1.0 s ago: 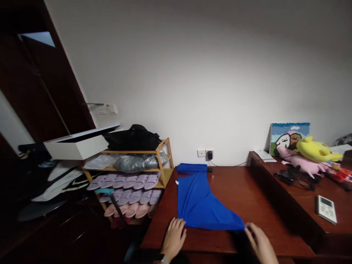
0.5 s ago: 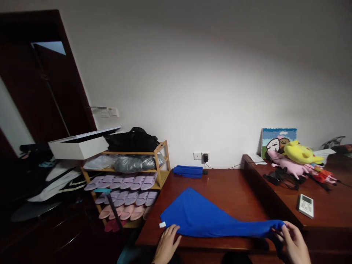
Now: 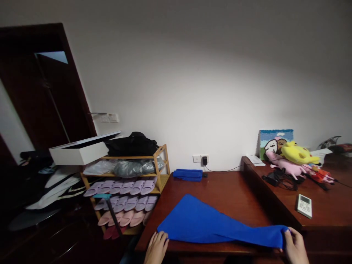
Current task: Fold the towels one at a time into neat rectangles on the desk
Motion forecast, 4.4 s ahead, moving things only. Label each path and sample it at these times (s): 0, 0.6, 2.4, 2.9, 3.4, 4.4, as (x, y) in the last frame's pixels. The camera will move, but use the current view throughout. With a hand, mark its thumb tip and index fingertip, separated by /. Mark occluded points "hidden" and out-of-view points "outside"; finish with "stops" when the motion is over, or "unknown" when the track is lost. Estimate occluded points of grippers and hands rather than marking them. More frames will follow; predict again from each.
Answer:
blue towel with a white tag: (213, 227) (213, 237) (208, 217) (210, 214) stops
left hand: (169, 238)/(170, 237) (155, 238)/(157, 237) unknown
right hand: (284, 227)/(286, 227) (289, 237)/(288, 223) (266, 228)/(266, 227) (248, 203)/(248, 200) (247, 199)/(243, 198) (240, 211)/(241, 202)

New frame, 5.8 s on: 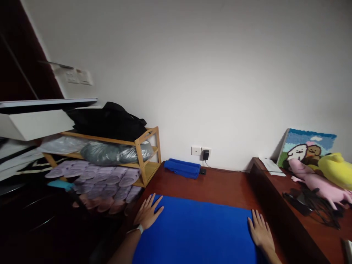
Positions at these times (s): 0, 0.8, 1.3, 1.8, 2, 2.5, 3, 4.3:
left hand: (161, 208)/(160, 196) (157, 210)/(157, 198) (158, 208)/(157, 197) (157, 208)/(157, 197) (152, 217)/(155, 204) (153, 234)/(156, 217) stops
right hand: (249, 222)/(254, 212) (182, 211)/(186, 199) (233, 220)/(238, 210) (251, 224)/(256, 215) (239, 217)/(244, 208) (164, 239)/(173, 222) outside/(267, 248) (180, 220)/(185, 208)

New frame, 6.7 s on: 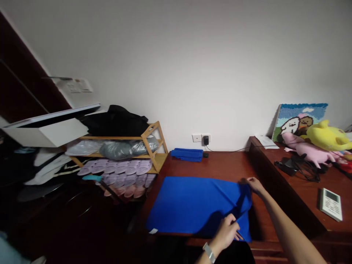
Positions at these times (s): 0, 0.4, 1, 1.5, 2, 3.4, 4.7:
blue towel with a white tag: (202, 205) (187, 209) (178, 206) (170, 211) (178, 249) outside (213, 204)
left hand: (240, 225)/(238, 227) (175, 224)/(173, 231) (145, 228)/(148, 233) (142, 224)/(140, 231) (129, 252)/(123, 252) (160, 229)/(157, 221) (178, 190)/(179, 187)
right hand: (244, 179)/(244, 180) (191, 170)/(189, 166) (165, 182)/(165, 179) (175, 177)/(177, 175) (220, 189)/(219, 187) (272, 217)/(259, 203) (218, 159)/(214, 158)

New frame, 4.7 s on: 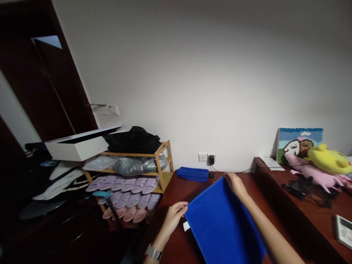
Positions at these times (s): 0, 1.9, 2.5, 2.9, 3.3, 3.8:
blue towel with a white tag: (223, 226) (212, 227) stops
right hand: (226, 177)/(222, 176) (228, 208)/(232, 201) (228, 209)/(232, 201) (229, 209)/(233, 202) (230, 212)/(233, 204) (230, 212)/(233, 204)

